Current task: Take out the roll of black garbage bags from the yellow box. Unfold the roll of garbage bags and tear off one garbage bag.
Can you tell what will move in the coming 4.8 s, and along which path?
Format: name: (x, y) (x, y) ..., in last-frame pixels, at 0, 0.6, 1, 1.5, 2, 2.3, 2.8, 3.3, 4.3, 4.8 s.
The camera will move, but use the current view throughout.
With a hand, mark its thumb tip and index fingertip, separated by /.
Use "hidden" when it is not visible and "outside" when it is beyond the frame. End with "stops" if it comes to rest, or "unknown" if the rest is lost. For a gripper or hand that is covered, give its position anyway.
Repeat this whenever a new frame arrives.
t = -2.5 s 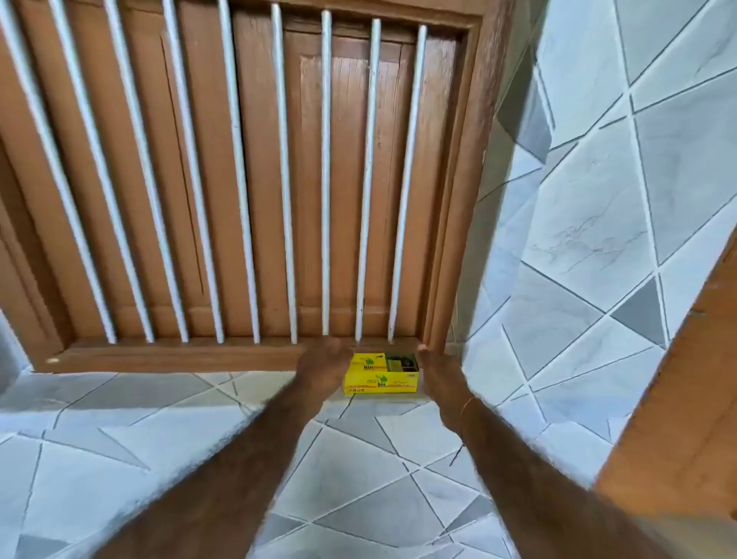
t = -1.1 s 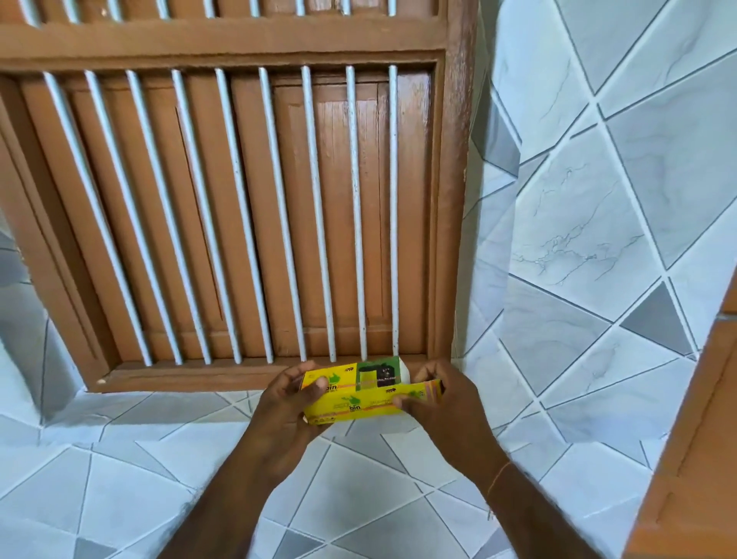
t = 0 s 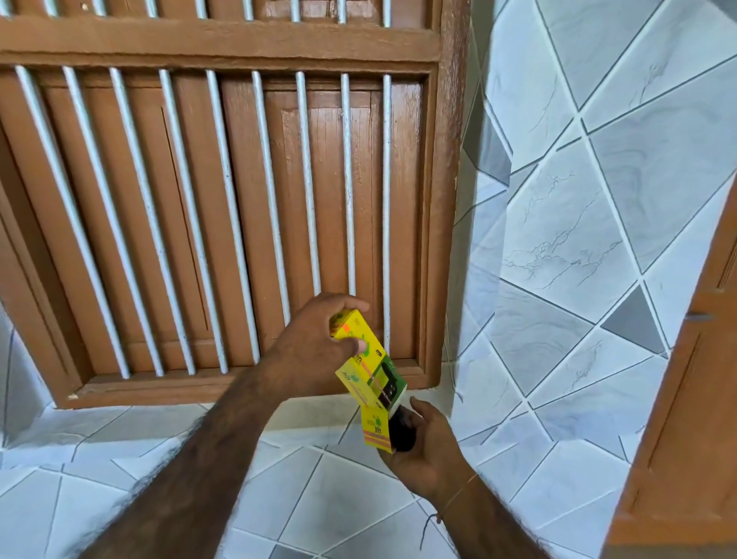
yellow cardboard box: (371, 373) (341, 386) (323, 391) stops
roll of black garbage bags: (402, 430) (452, 404) (436, 403) (401, 411) (408, 451) (407, 468) (418, 487) (437, 439) (444, 450) (450, 437)
black garbage bag: hidden hidden hidden hidden (373, 418) (359, 411) (306, 420) (317, 454) (325, 456) (314, 441)
left hand: (363, 340)/(370, 306) (319, 381)/(306, 382) (366, 377)/(364, 376) (394, 413)/(401, 410) (355, 399)/(365, 402) (325, 367)/(337, 366) (206, 370)/(216, 359) (205, 405)/(193, 379) (319, 387)/(318, 402) (271, 390)/(273, 403)
right hand: (403, 399)/(378, 399) (465, 397)/(461, 398) (435, 408)/(424, 399) (381, 411)/(385, 394) (391, 402)/(379, 400) (382, 436)/(376, 426) (398, 464)/(390, 445) (415, 411)/(400, 389) (415, 446)/(409, 425) (434, 427)/(415, 405)

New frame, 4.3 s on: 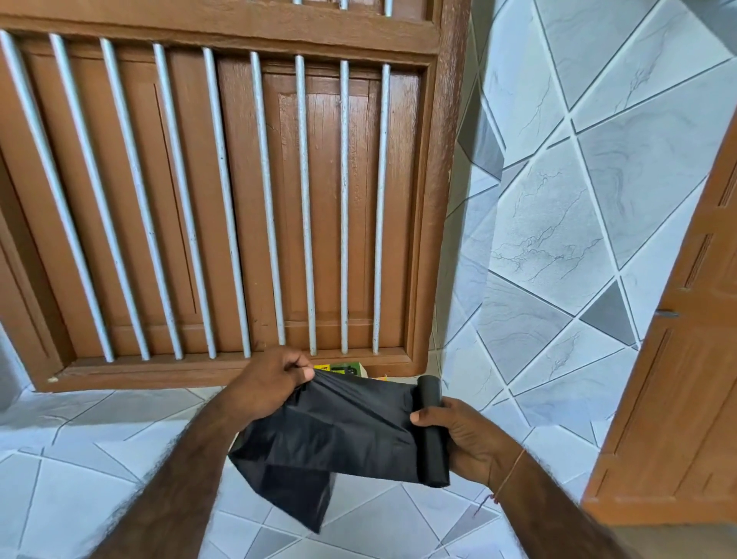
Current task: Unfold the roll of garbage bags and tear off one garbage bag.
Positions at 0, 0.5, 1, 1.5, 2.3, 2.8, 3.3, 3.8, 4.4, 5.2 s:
roll of black garbage bags: (432, 431) (437, 418) (444, 418) (436, 411) (430, 408) (418, 408) (415, 399) (434, 378) (443, 395) (410, 373)
black garbage bag: (317, 436) (306, 423) (309, 419) (324, 430) (360, 435) (357, 445) (362, 442) (355, 405) (308, 438) (348, 462)
left hand: (312, 370)/(311, 384) (264, 373)/(266, 385) (256, 371)/(256, 385) (307, 359)/(321, 357) (382, 366)/(386, 376) (391, 370)/(392, 387) (383, 352)/(390, 370) (342, 337)/(352, 351) (333, 373)/(325, 372) (391, 385)/(400, 377)
right hand: (405, 427)/(398, 408) (423, 409)/(404, 389) (427, 401)/(410, 380) (420, 392)/(395, 369) (408, 369)/(397, 358) (392, 361)/(396, 355) (397, 357)/(404, 350) (430, 334)/(438, 335) (444, 338)/(450, 353) (417, 367)/(407, 344)

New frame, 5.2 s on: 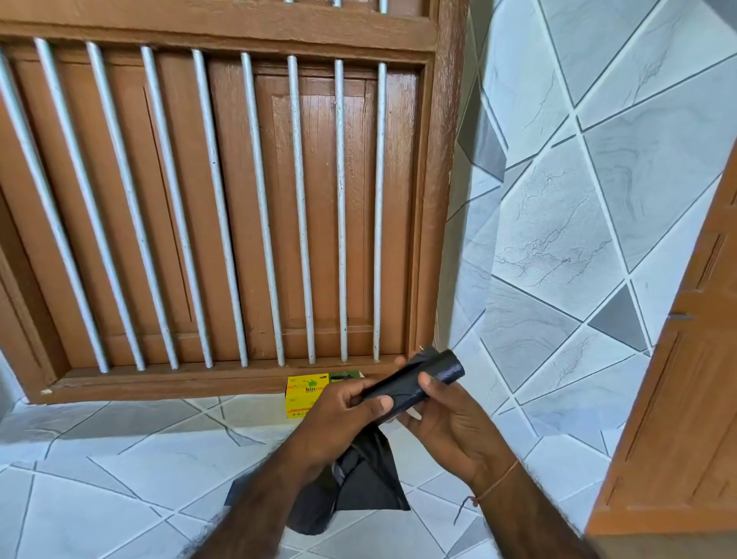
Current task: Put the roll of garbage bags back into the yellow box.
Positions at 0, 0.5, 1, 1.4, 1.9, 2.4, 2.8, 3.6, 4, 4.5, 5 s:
yellow cardboard box: (313, 392) (348, 390) (363, 388) (348, 383) (345, 385) (342, 382) (363, 390) (376, 387) stops
roll of black garbage bags: (410, 386) (442, 381) (450, 343) (417, 357) (417, 375) (406, 385) (419, 370) hidden hidden hidden hidden
black garbage bag: (346, 482) (297, 463) (330, 461) (327, 457) (333, 458) (342, 456) (279, 457) (280, 456) stops
left hand: (391, 399)/(400, 390) (332, 406)/(329, 376) (354, 409)/(355, 375) (344, 415)/(344, 374) (347, 393)/(337, 357) (348, 389)/(332, 355) (369, 399)/(351, 362) (375, 399)/(354, 361) (380, 403)/(367, 360) stops
right hand: (417, 380)/(407, 354) (436, 377)/(455, 358) (444, 340)/(468, 327) (408, 363)/(431, 339) (413, 379)/(431, 353) (397, 393)/(416, 365) (398, 375)/(421, 347) (398, 374)/(420, 354) (401, 379)/(407, 356) (392, 372)/(410, 359) (394, 375)/(400, 355)

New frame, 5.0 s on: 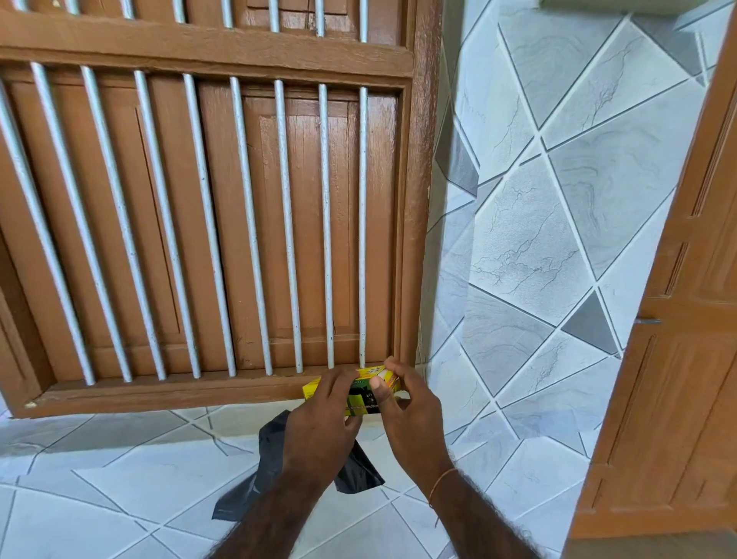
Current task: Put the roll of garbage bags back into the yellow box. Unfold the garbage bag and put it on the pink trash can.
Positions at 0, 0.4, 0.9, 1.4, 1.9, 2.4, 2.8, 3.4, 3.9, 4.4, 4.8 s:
black garbage bag: (271, 459) (272, 455) (270, 448) (282, 465) (283, 447) (313, 415) (398, 449) outside outside hidden hidden
left hand: (363, 408)/(354, 368) (366, 416)/(357, 376) (358, 419)/(358, 376) (298, 382)/(278, 362) (288, 352)/(272, 346) (293, 337)/(294, 342) (391, 520)/(394, 465) outside outside unknown
right hand: (376, 380)/(382, 361) (370, 384)/(387, 346) (363, 387)/(380, 347) (384, 386)/(396, 384) (353, 370)/(370, 366) (308, 439)/(304, 456) (402, 443)/(395, 426) (650, 518)/(599, 481) unknown

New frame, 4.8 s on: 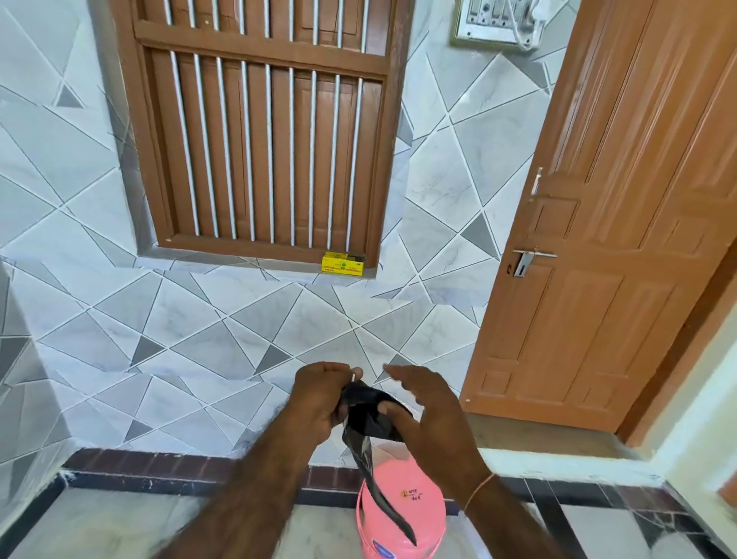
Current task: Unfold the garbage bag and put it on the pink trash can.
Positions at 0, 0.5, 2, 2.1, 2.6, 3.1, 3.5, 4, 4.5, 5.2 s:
black garbage bag: (366, 421) (403, 422) (393, 438) (394, 435) (380, 419) (378, 424) (372, 413) (380, 432) (374, 395) (371, 436)
left hand: (359, 375)/(356, 371) (416, 387)/(408, 367) (343, 375)/(381, 386) (341, 380)/(381, 380) (324, 372)/(360, 371) (387, 370)/(382, 404) (326, 398)/(338, 389) (321, 398)/(346, 395) (309, 370)/(314, 357) (354, 394)/(387, 351)
right hand: (384, 401)/(381, 375) (404, 373)/(415, 387) (446, 388)/(434, 379) (447, 382)/(431, 373) (431, 376)/(422, 374) (390, 392)/(394, 385) (451, 390)/(456, 402) (475, 389)/(475, 387) (481, 424)/(467, 404) (399, 413)/(378, 397)

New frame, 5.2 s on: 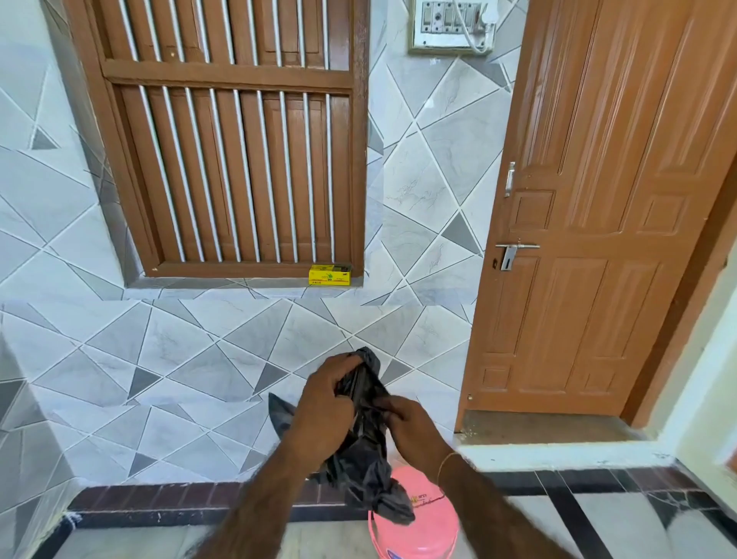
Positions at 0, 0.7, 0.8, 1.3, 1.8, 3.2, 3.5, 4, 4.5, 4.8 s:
black garbage bag: (360, 444) (356, 442) (356, 425) (351, 436) (360, 430) (428, 522) (455, 528) (416, 424) (373, 399) (377, 390)
left hand: (339, 404)/(367, 358) (329, 401)/(355, 361) (319, 398)/(340, 355) (278, 396)/(298, 369) (288, 430)/(276, 412) (338, 481)/(339, 471) (371, 479)/(365, 467) (336, 427)/(331, 398) (311, 404)/(305, 391) (313, 390)/(312, 373)
right hand: (388, 418)/(366, 404) (381, 410)/(393, 376) (387, 414)/(420, 371) (416, 414)/(412, 407) (441, 426)/(440, 409) (514, 472)/(515, 464) (506, 446)/(519, 447) (489, 416)/(491, 409) (437, 403)/(445, 406) (435, 391)/(440, 394)

